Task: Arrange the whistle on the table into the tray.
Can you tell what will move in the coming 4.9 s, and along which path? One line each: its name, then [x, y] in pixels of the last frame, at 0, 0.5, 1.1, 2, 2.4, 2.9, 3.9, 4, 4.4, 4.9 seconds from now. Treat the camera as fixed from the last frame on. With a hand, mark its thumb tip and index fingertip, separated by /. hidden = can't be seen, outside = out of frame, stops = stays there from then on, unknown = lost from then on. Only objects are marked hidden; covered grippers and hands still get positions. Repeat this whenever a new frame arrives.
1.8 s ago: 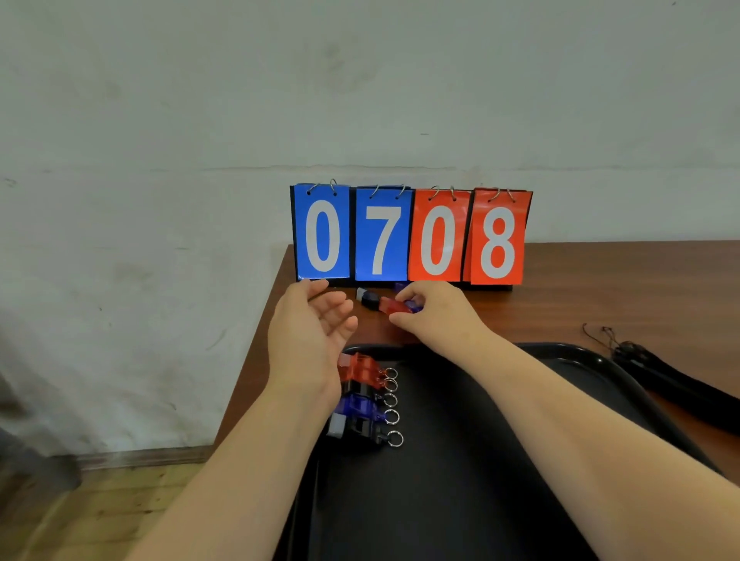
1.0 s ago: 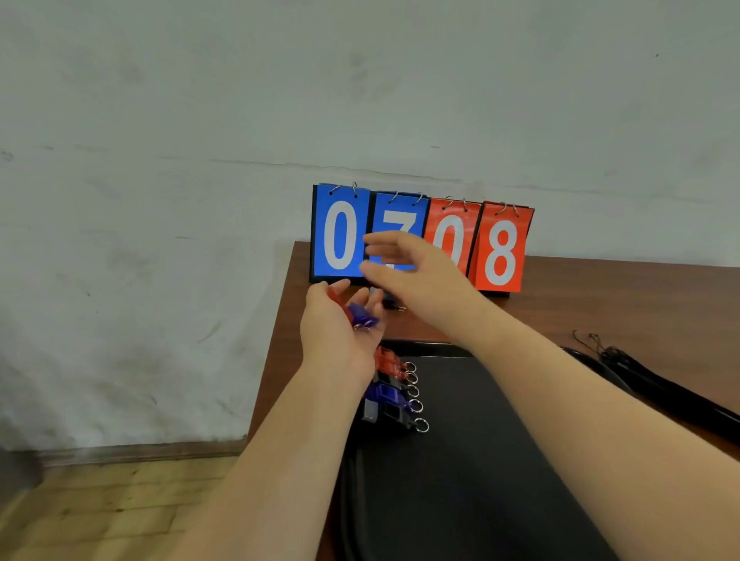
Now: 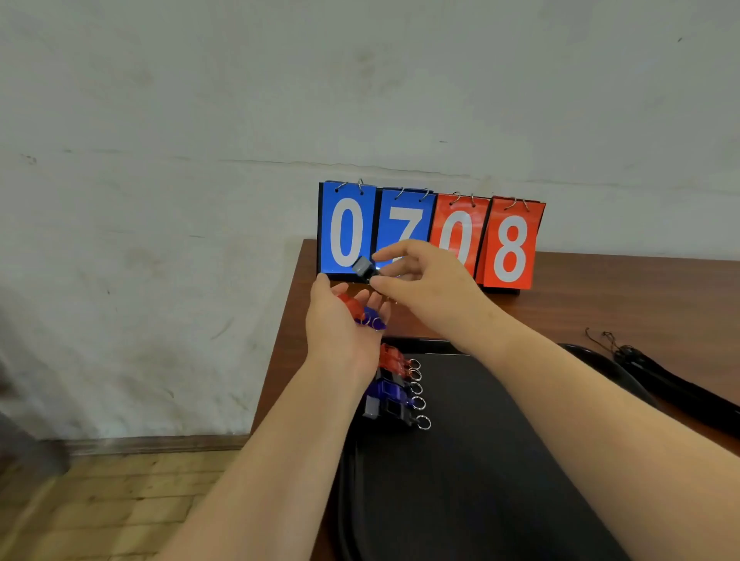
red whistle: [353, 308] hidden hidden hidden [288, 401] [281, 396] hidden hidden hidden hidden
blue whistle: [373, 318] [369, 322] hidden hidden hidden hidden hidden hidden hidden [317, 438]
black whistle: [367, 270] [362, 304] [361, 303] [332, 353] [316, 371] [296, 392] [322, 426] [321, 424] [317, 421] [337, 418]
blue whistle: [420, 287] [420, 287] [423, 297] [432, 332] [398, 426] [392, 445] [393, 449] [392, 460] stops
left hand: [330, 272]/[357, 279] [370, 276]/[369, 274] [359, 269]/[359, 275] [322, 295]/[323, 306] [328, 369]/[319, 372] [315, 365]/[309, 368] [310, 366]/[327, 381] [310, 372]/[327, 384] [307, 379]/[319, 386] [317, 378]/[330, 380]
right hand: [373, 275]/[374, 256] [403, 257]/[400, 265] [421, 309]/[421, 283] [451, 344]/[447, 331] [432, 417]/[422, 414] [423, 428]/[415, 417] [423, 418]/[422, 408] [428, 408]/[429, 394] [310, 451]/[327, 425] [359, 424]/[351, 431]

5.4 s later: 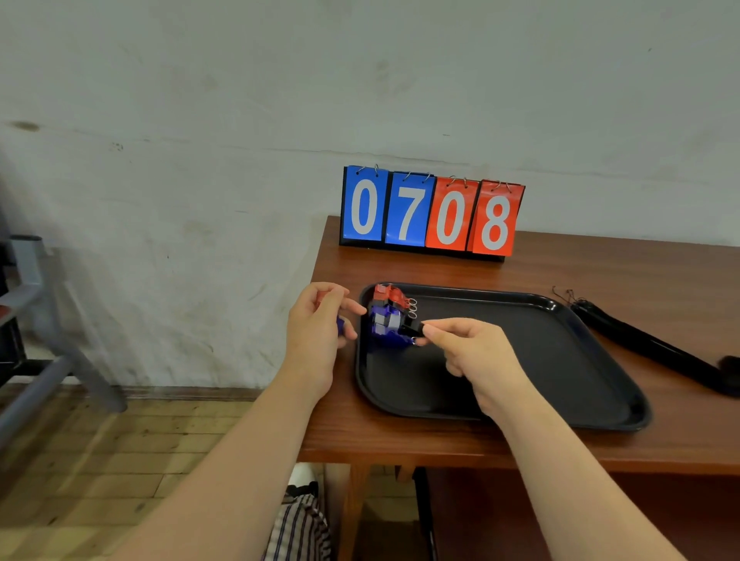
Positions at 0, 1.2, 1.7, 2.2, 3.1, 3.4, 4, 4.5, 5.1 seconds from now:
blue whistle: [340, 327] [338, 327] [337, 326] [332, 323] [337, 322] [341, 322] [337, 306] [392, 325] [383, 356]
black whistle: [402, 325] [392, 343] [389, 342] stops
left hand: [339, 289]/[348, 290] [334, 289]/[344, 291] [333, 289]/[344, 292] [321, 287]/[333, 293] [330, 287]/[348, 302] [334, 288]/[347, 301] [330, 279]/[351, 297] [326, 284]/[339, 295] [324, 283]/[337, 295]
right hand: [429, 326]/[422, 321] [409, 338]/[409, 338] [406, 339]/[409, 341] [409, 320]/[407, 319] [328, 332]/[345, 316] [329, 335]/[339, 312] [339, 326]/[339, 312] [418, 334]/[409, 329] [403, 352]/[397, 346]

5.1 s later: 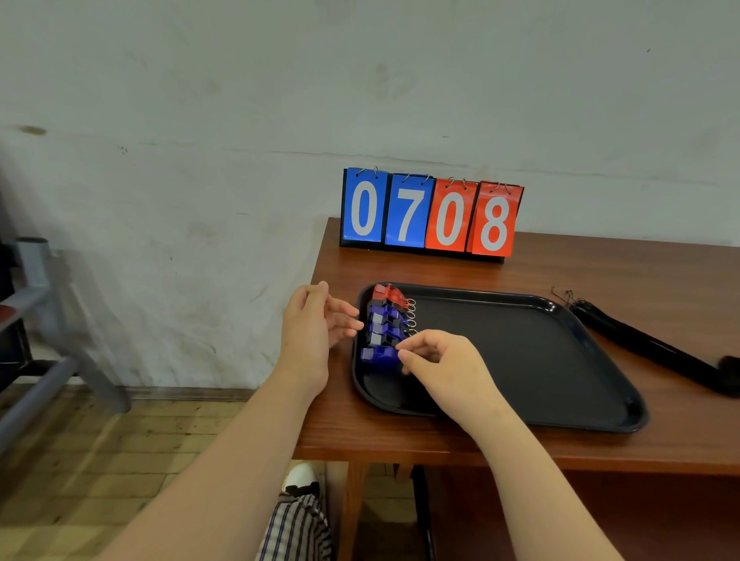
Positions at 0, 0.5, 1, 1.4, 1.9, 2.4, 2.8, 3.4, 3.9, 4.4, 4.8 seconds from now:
red whistle: hidden hidden hidden hidden hidden [329, 314] [342, 306] [344, 297] [348, 299] [389, 312] [381, 366]
left hand: [323, 284]/[336, 295] [323, 284]/[336, 295] [323, 284]/[335, 296] [323, 284]/[335, 297] [327, 285]/[338, 300] [325, 298]/[340, 300] [331, 292]/[346, 289] [333, 286]/[349, 281] [336, 284]/[349, 283] [333, 286]/[347, 291] [330, 288]/[343, 292]
right hand: [401, 352]/[395, 346] [412, 355]/[405, 350] [412, 354]/[408, 348] [384, 359]/[393, 352] [390, 357]/[394, 349] [389, 354]/[394, 348] [383, 330]/[385, 322] [340, 302]/[353, 295] [345, 308]/[359, 292] [410, 320]/[404, 315] [407, 362]/[403, 361]

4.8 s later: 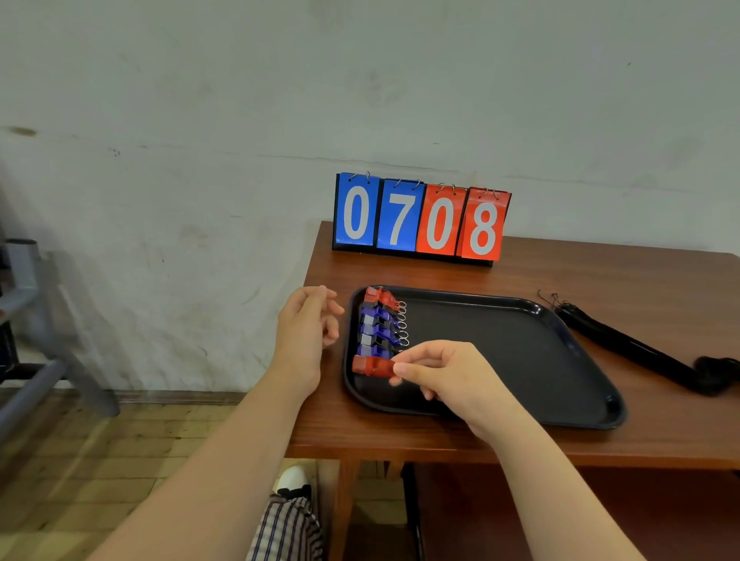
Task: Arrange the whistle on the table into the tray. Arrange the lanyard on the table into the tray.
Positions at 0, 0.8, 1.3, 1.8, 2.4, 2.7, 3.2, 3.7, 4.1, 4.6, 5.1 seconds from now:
bundle of black lanyards: [651, 357] [651, 357] [651, 357] [651, 357] [651, 357] [651, 357] [651, 357] [651, 357] [651, 357] [684, 368] [654, 350]
left hand: [322, 290]/[335, 295] [322, 291]/[335, 295] [323, 293]/[335, 295] [342, 309]/[334, 294] [351, 321]/[352, 306] [343, 332]/[355, 311] [347, 326]/[353, 306] [464, 279]/[468, 269] [573, 322]/[581, 313] [606, 338]/[610, 330] [555, 308]/[566, 316]
right hand: [397, 363]/[393, 361] [391, 367]/[397, 368] [392, 367]/[399, 367] [393, 369]/[399, 368] [394, 368]/[400, 366] [394, 369]/[401, 370] [412, 357]/[413, 359] [493, 322]/[496, 325] [641, 347]/[653, 340] [681, 372]/[686, 360] [674, 362]/[660, 355]

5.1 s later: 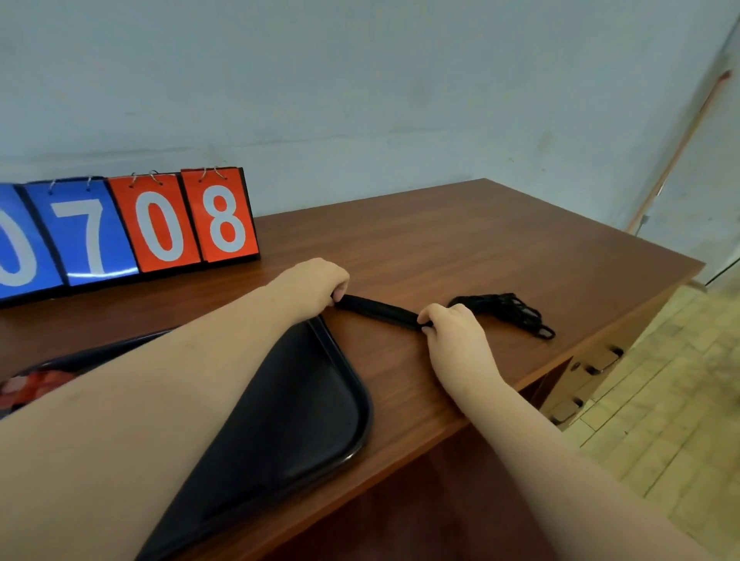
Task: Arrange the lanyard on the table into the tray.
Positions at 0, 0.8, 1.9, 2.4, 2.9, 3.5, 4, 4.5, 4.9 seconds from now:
bundle of black lanyards: [405, 318] [185, 309] [94, 324] [79, 326] [154, 315] stops
black lanyard: hidden hidden hidden hidden [109, 296] [144, 239] [161, 243] [137, 223] [165, 201]
left hand: [319, 296]/[333, 301] [94, 330]/[94, 321] [24, 339]/[22, 337] [15, 328]/[18, 326] [34, 317]/[38, 311] [14, 234]/[42, 232] [23, 294]/[37, 297] [22, 234]/[40, 207] [10, 203]/[16, 205]
right hand: [429, 319]/[420, 313] [245, 296]/[236, 301] [128, 323]/[135, 322] [121, 315]/[123, 315] [74, 279]/[76, 275] [72, 246]/[68, 230] [106, 223]/[110, 231] [66, 203]/[68, 222] [90, 170]/[107, 175]

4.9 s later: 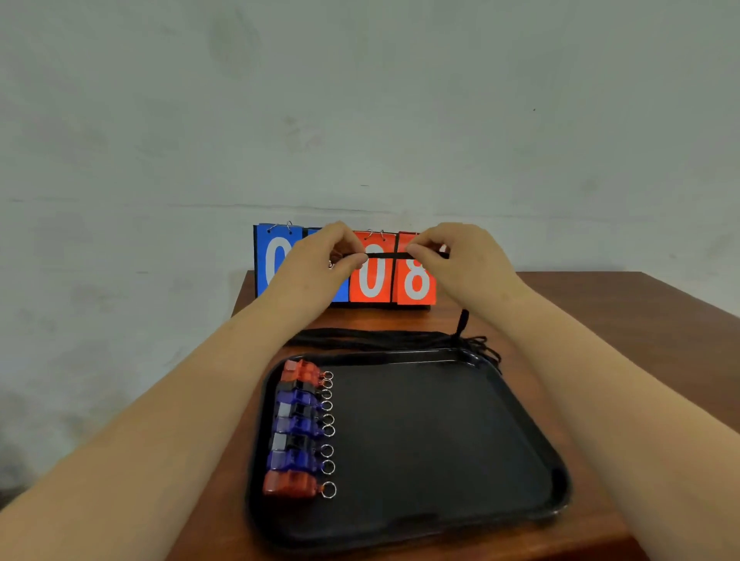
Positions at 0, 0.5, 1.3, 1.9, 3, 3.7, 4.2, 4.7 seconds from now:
black lanyard: [399, 256] [407, 307] [402, 359] [402, 366] [392, 366] stops
black lanyard: hidden hidden hidden hidden hidden [307, 335] [302, 317] [321, 310]
left hand: [363, 253]/[363, 254] [337, 313]/[343, 312] [332, 361]/[344, 363] [330, 359]/[342, 364] [281, 329]/[301, 326] [275, 331]/[278, 316] [289, 320]/[292, 310] [291, 312]/[290, 299]
right hand: [411, 240]/[408, 241] [468, 297]/[465, 302] [473, 352]/[471, 340] [469, 359]/[472, 342] [422, 338]/[421, 334] [312, 336]/[312, 334] [311, 311]/[312, 314] [334, 302]/[337, 319]

